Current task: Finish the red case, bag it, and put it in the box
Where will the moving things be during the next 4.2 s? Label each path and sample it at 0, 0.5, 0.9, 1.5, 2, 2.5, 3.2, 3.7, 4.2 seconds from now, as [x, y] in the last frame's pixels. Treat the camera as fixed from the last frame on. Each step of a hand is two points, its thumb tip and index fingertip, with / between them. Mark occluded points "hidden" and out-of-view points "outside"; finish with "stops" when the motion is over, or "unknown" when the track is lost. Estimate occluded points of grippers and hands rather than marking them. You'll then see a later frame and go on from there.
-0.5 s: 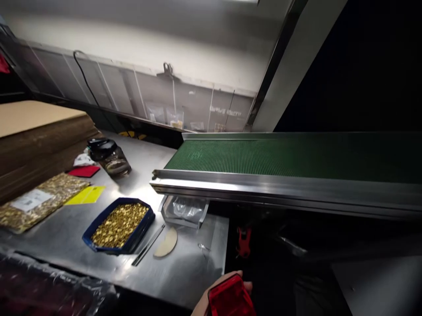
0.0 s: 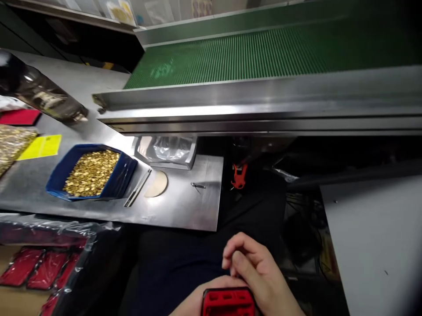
red and black plastic case: [228, 304] [234, 304] [234, 302] [233, 299] [231, 298] [227, 299] [225, 295] [213, 298] [217, 288]
small metal nail clipper: [198, 186] [198, 186] [198, 186] [198, 186] [198, 186] [198, 186] [198, 186] [207, 204] [235, 277]
left hand: outside/[254, 297] outside/[244, 287] [233, 309]/[243, 286] [235, 308]/[247, 291] [230, 304]/[246, 275] [223, 301]/[238, 273] [221, 306]/[238, 267] outside/[229, 263] [214, 306]/[226, 250]
right hand: [233, 249]/[225, 259] [233, 240]/[227, 269] [232, 240]/[224, 269] [238, 248]/[228, 272] [249, 246]/[240, 270] [256, 243]/[244, 260] [216, 202]/[215, 193] [203, 207]/[204, 204] [231, 278]/[224, 271]

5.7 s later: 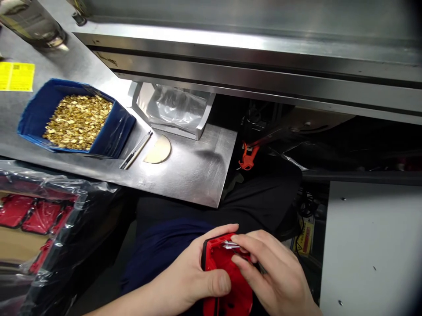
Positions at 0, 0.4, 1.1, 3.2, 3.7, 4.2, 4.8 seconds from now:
red and black plastic case: [226, 274] [227, 276] [229, 275] hidden hidden [230, 293] [216, 239]
small metal nail clipper: [232, 246] [222, 253] [231, 249] [206, 168] stops
left hand: [227, 281]/[235, 228] [225, 284]/[237, 231] [225, 291]/[241, 234] unknown
right hand: [241, 256]/[233, 245] [238, 264]/[226, 251] [253, 255]/[238, 242] [233, 255]/[237, 265] [232, 270]/[239, 273] [240, 255]/[247, 261] [222, 273]/[217, 266]

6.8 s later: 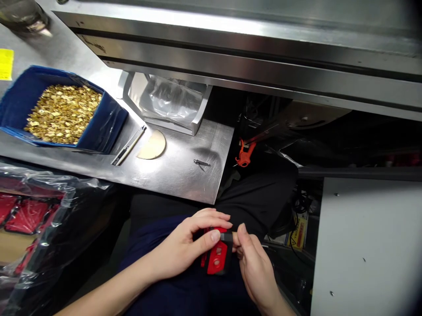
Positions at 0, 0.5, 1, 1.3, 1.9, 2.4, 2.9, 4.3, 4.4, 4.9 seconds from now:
red and black plastic case: [218, 251] [214, 223] [213, 221] [210, 227] [213, 219] [209, 225] [207, 227] [208, 225] stops
left hand: [223, 231]/[235, 229] [214, 218]/[218, 199] [220, 248]/[212, 192] [206, 215]/[216, 197] [211, 224]/[216, 200] [218, 225]/[229, 208] [219, 207]/[222, 220] [220, 248]/[232, 206] stops
right hand: [244, 230]/[223, 245] [213, 241]/[212, 248] [213, 239]/[215, 252] [208, 249]/[211, 256] [211, 237]/[211, 245] [209, 239]/[207, 248] [206, 237]/[211, 250] [220, 231]/[219, 240] [222, 229]/[220, 239] [225, 229]/[222, 235]

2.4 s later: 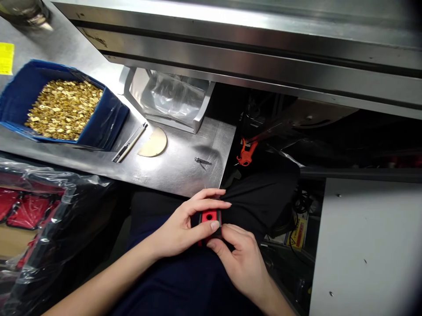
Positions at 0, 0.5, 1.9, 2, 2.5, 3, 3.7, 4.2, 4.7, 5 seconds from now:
red and black plastic case: [210, 224] [207, 226] [208, 225] [209, 225] [210, 223] [210, 225] [211, 225] [209, 226] [216, 211] [217, 220]
left hand: [218, 225]/[230, 208] [219, 206]/[223, 219] [220, 248]/[233, 205] [220, 247]/[233, 205] [221, 244]/[235, 205] [220, 248]/[235, 206] [221, 246]/[238, 207] [218, 209]/[225, 200] [201, 187]/[215, 177] [200, 196]/[222, 200]
right hand: [209, 238]/[207, 247] [206, 236]/[211, 249] [221, 230]/[219, 239] [222, 228]/[220, 238] [225, 229]/[222, 234] [224, 229]/[224, 237] [225, 230]/[225, 237] [218, 234]/[214, 224] [236, 215]/[227, 220] [234, 200]/[227, 200]

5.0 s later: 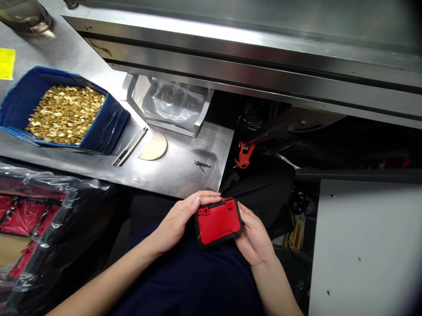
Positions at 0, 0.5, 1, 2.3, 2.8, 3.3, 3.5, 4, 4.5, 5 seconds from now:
red and black plastic case: [218, 221] [167, 198] [145, 233] [169, 223] [167, 226] [168, 227] [167, 227] [169, 225] stops
beige half-round sponge: [154, 147] [154, 147] [151, 158] [178, 233] [177, 235] [181, 234] [187, 233] [175, 230] [172, 231] [177, 230]
left hand: [202, 198]/[222, 202] [134, 197]/[160, 167] [101, 227]/[152, 195] [164, 192]/[181, 197] [165, 196]/[181, 199] stops
right hand: [234, 202]/[227, 202] [197, 193]/[186, 197] [161, 160]/[145, 151] [178, 236]/[188, 233] [183, 243]/[187, 234] [183, 241]/[191, 235] [185, 240]/[193, 234] [175, 236]/[185, 230] [173, 239]/[185, 232] [177, 238]/[186, 231]

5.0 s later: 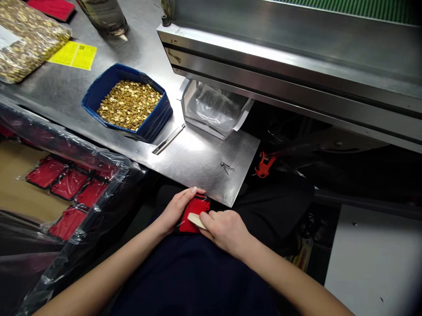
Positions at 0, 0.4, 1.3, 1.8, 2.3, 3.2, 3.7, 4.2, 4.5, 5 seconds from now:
beige half-round sponge: [197, 220] [196, 220] [202, 217] [202, 219] [201, 220] [209, 215] [205, 223] [203, 223] [201, 226] [195, 226]
right hand: [197, 228]/[205, 224] [198, 226]/[205, 223] [203, 223]/[210, 221] [202, 227]/[209, 223] [203, 226]/[210, 223] [215, 220]/[215, 218] [211, 225]/[211, 222] [210, 225]/[212, 223] [206, 228]/[207, 224] [206, 227]/[203, 223]

